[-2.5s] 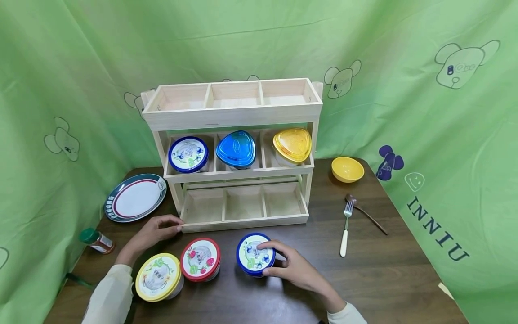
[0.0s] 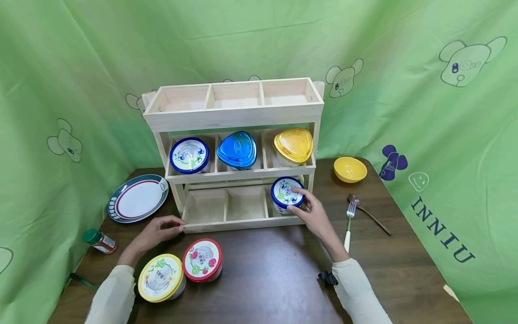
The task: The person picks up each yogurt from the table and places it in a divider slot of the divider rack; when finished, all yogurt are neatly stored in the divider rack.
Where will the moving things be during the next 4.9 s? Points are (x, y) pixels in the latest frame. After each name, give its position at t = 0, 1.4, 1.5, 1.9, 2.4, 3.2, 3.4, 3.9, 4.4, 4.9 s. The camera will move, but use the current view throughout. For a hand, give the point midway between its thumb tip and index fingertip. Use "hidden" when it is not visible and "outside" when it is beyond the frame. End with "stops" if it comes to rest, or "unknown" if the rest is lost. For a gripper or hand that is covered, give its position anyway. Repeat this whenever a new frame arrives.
yogurt cup with red-rimmed lid: (203, 261) (203, 261) (203, 261) (203, 261) (203, 261) (202, 261) (202, 261) (227, 252) (244, 236) (247, 205)
right hand: (294, 199) (287, 211) (276, 217) (245, 238) (221, 253) (207, 269) (206, 269) (230, 259) (252, 243) (255, 213)

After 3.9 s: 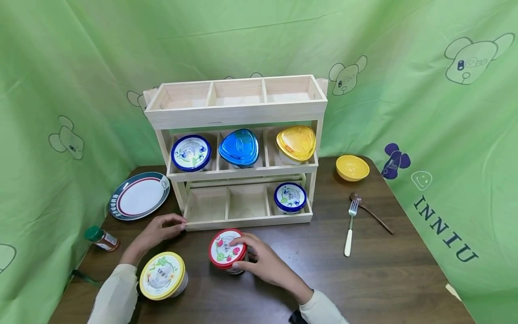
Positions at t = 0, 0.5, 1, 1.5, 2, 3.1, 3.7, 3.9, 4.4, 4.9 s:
yogurt cup with red-rimmed lid: (228, 250) (246, 234) (249, 203) (249, 196) (248, 194) (248, 201) stops
right hand: (232, 257) (254, 241) (256, 211) (256, 203) (254, 200) (252, 213) (208, 246) (196, 257) (177, 280) (174, 287)

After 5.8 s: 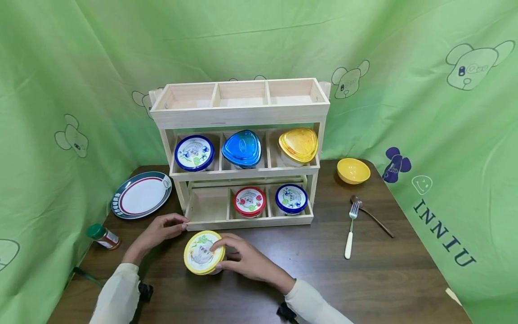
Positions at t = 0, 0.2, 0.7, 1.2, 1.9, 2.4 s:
yogurt cup with yellow-rimmed lid: (205, 253) (213, 248) (218, 238) (214, 210) (208, 199) (205, 201)
right hand: (214, 261) (223, 258) (227, 245) (223, 220) (214, 207) (210, 208)

